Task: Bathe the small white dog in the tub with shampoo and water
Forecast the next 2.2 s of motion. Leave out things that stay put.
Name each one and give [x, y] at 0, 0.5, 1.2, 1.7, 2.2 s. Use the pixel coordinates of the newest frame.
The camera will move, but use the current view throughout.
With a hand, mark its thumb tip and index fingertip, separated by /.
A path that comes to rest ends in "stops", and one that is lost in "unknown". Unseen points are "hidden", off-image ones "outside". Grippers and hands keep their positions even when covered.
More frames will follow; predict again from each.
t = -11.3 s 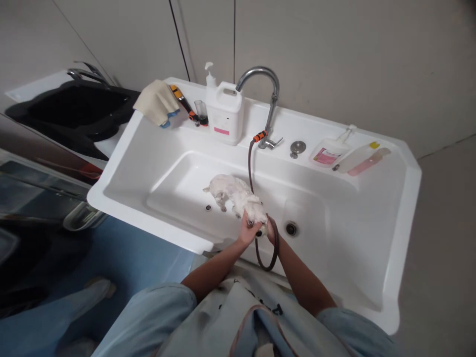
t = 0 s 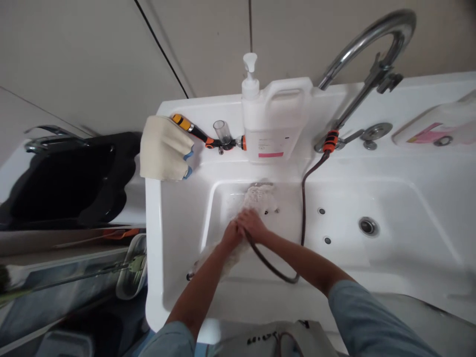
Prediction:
small white dog: [244, 220] [227, 232] [204, 258] [210, 259] [230, 236]
brown sprayer hose: [277, 272] [274, 282] [248, 303] [248, 304] [259, 309]
left hand: [245, 226]/[245, 217] [226, 218]/[233, 217] [184, 276]/[160, 269] [213, 262]/[189, 242] [218, 243]/[200, 225]
right hand: [242, 219]/[238, 214] [233, 238]/[227, 233] [200, 252]/[199, 254] [207, 255]/[204, 244] [213, 249]/[208, 238]

